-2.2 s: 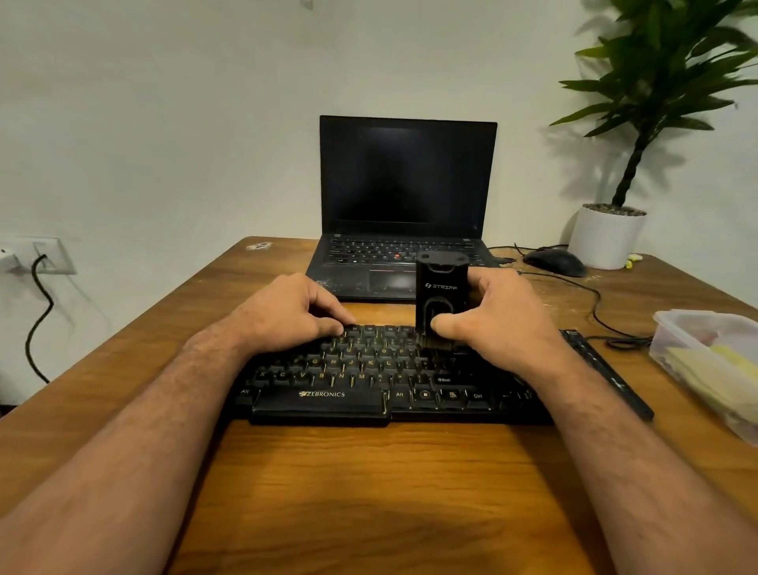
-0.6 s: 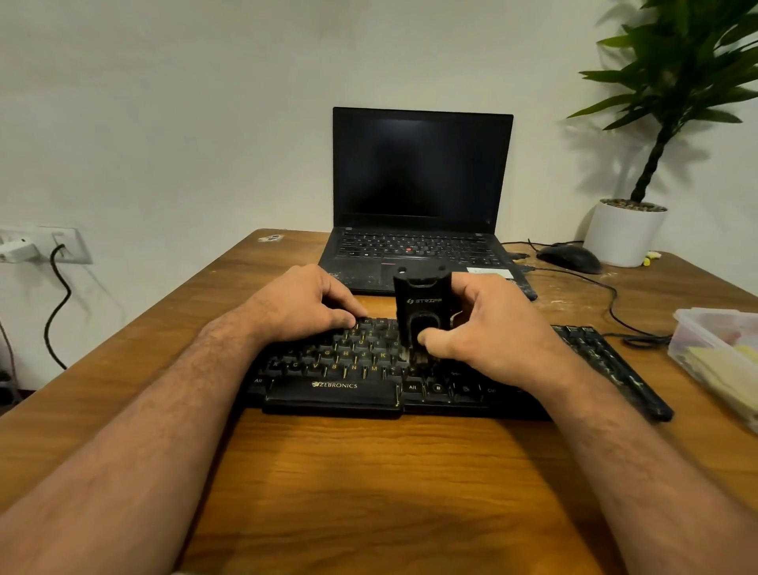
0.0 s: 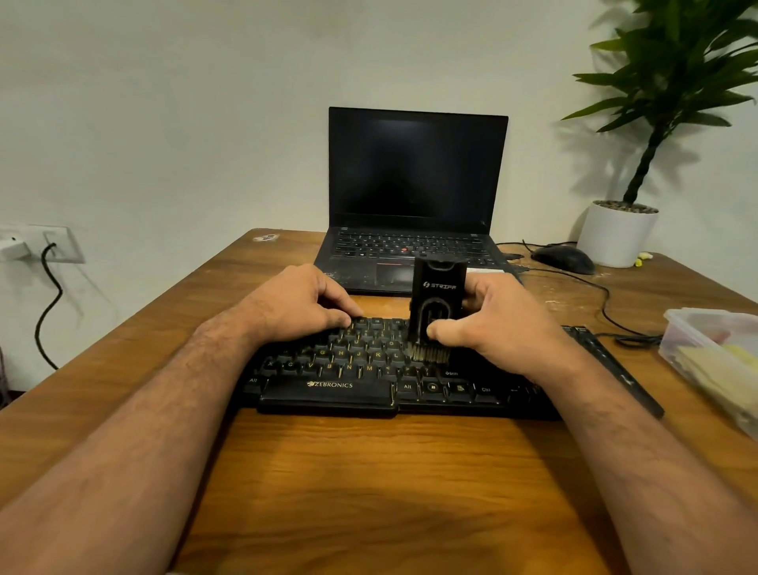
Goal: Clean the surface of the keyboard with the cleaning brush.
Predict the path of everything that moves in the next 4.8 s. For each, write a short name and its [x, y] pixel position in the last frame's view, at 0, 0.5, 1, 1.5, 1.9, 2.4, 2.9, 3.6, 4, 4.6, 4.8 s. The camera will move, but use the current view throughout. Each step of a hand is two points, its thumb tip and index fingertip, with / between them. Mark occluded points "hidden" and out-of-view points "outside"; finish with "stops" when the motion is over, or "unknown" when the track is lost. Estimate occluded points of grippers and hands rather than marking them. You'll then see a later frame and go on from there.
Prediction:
black cleaning brush: [436, 308] [428, 314] [422, 305] [424, 319] [421, 336] [421, 317] [456, 314] [497, 300] [504, 322] [456, 335] [479, 343]
left hand: [351, 318]/[366, 312] [352, 320]/[368, 313] [370, 321]/[400, 318] [398, 321]/[406, 330] [399, 312]/[422, 319] [396, 319]/[393, 332] [401, 322]/[403, 318] [407, 325]/[402, 322] [408, 326]/[401, 322] [401, 321]/[415, 320] [405, 321]/[417, 319]
right hand: [424, 332]/[421, 298] [417, 333]/[417, 304] [414, 332]/[402, 289] [414, 344]/[413, 301] [424, 372]/[409, 332] [414, 347]/[405, 310] [452, 344]/[441, 306] [481, 326]/[482, 289] [487, 350]/[488, 310] [447, 369]/[445, 328] [467, 378]/[463, 337]

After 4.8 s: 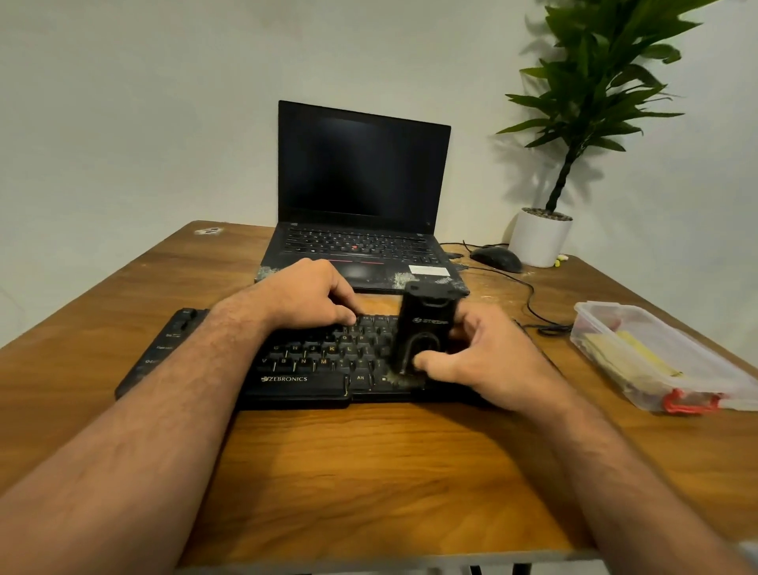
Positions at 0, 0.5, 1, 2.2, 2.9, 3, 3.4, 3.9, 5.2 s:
black cleaning brush: [424, 333] [410, 321] [462, 291] [461, 285] [459, 294] [457, 304] [476, 297] [476, 308] [485, 309]
left hand: [356, 316]/[368, 313] [356, 318]/[369, 318] [367, 313]/[389, 308] [396, 319]/[409, 313] [399, 320]/[410, 315] [398, 320]/[409, 315] [398, 319]/[410, 315] [399, 320]/[411, 316] [398, 317]/[421, 317]
right hand: [414, 365]/[410, 328] [404, 345]/[401, 307] [455, 306]/[458, 275] [451, 301]/[457, 270] [449, 310]/[452, 280] [447, 320]/[448, 285] [464, 315]/[467, 286] [466, 330]/[469, 290] [474, 324]/[478, 288]

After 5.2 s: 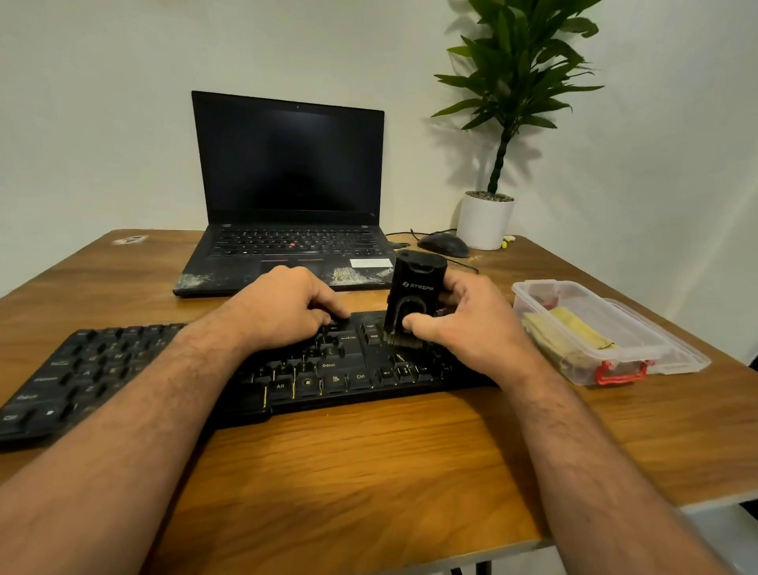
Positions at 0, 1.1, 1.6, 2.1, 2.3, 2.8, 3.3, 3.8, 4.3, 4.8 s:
black cleaning brush: [415, 299] [428, 315] [454, 322] [405, 323] [414, 306] [467, 267] [471, 274] [464, 273] [466, 288] [449, 285]
left hand: [330, 315]/[355, 313] [328, 316]/[353, 314] [329, 315]/[353, 313] [328, 316]/[353, 314] [328, 315]/[352, 314] [387, 300]/[401, 296] [388, 308]/[400, 309] stops
right hand: [404, 316]/[407, 277] [414, 337]/[417, 296] [437, 346]/[438, 305] [394, 345]/[395, 298] [398, 327]/[405, 289] [456, 284]/[465, 256] [460, 289]/[476, 251] [452, 289]/[468, 258] [459, 305]/[467, 258] [447, 305]/[453, 254]

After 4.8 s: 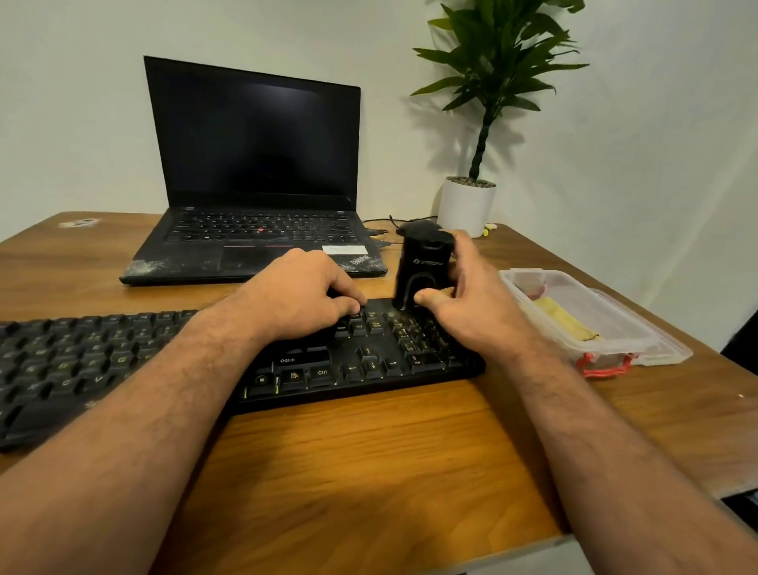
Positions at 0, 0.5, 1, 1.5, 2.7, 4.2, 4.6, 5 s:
black cleaning brush: [423, 273] [433, 270] [455, 271] [456, 271] [420, 271] [406, 274] [405, 262] [417, 260]
left hand: [359, 302]/[372, 299] [373, 323]/[373, 303] [362, 325]/[369, 278] [361, 319]/[374, 277] [362, 318]/[373, 282] stops
right hand: [421, 294]/[428, 240] [423, 288]/[441, 238] [447, 294]/[456, 241] [446, 290]/[458, 237] [406, 289]/[421, 234] [397, 293]/[398, 248] [403, 284]/[412, 246] [408, 278]/[422, 239]

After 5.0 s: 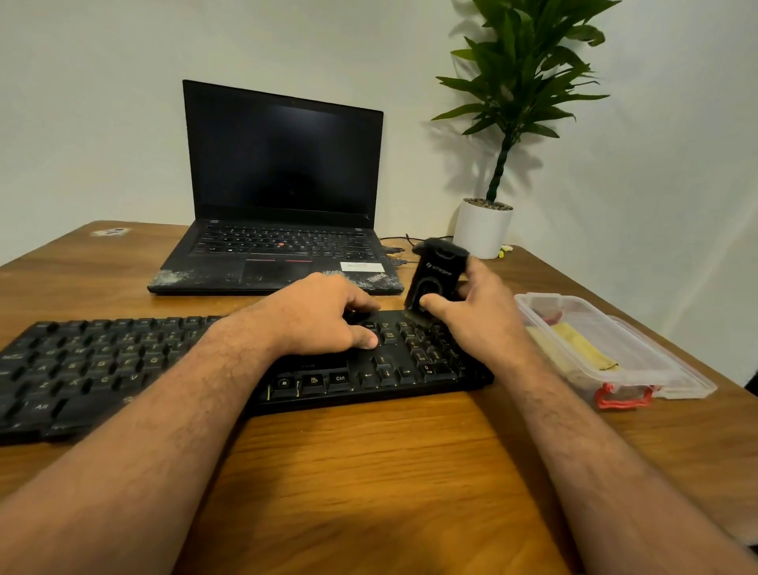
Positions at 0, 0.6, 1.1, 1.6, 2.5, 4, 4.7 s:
black cleaning brush: [435, 281] [453, 284] [443, 286] [433, 306] [471, 314] [442, 296] [424, 285]
right hand: [425, 298]/[440, 260] [443, 305]/[459, 265] [430, 305]/[449, 262] [424, 323]/[435, 276] [456, 338]/[463, 285] [434, 317]/[436, 271] [417, 303]/[424, 267]

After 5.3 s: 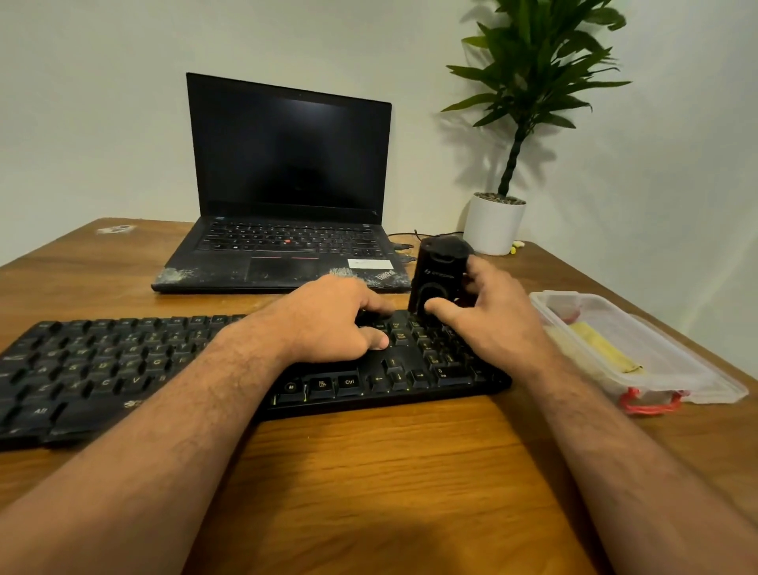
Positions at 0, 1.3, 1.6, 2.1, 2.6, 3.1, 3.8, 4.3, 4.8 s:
black cleaning brush: [437, 282] [518, 341] [523, 346] [454, 297] [488, 283] [469, 277] [470, 280] [497, 288] [597, 427]
left hand: [390, 337]/[403, 301] [389, 336]/[399, 286] [389, 335]/[399, 287] [390, 335]/[400, 286] [390, 336]/[400, 287] [390, 337]/[402, 289] [389, 336]/[400, 287] [391, 334]/[397, 287] [457, 337]/[471, 289]
right hand: [431, 298]/[439, 260] [492, 360]/[517, 307] [491, 366]/[531, 317] [445, 321]/[457, 270] [472, 301]/[494, 264] [458, 294]/[479, 254] [456, 300]/[484, 254] [477, 308]/[507, 253] [591, 413]/[588, 363]

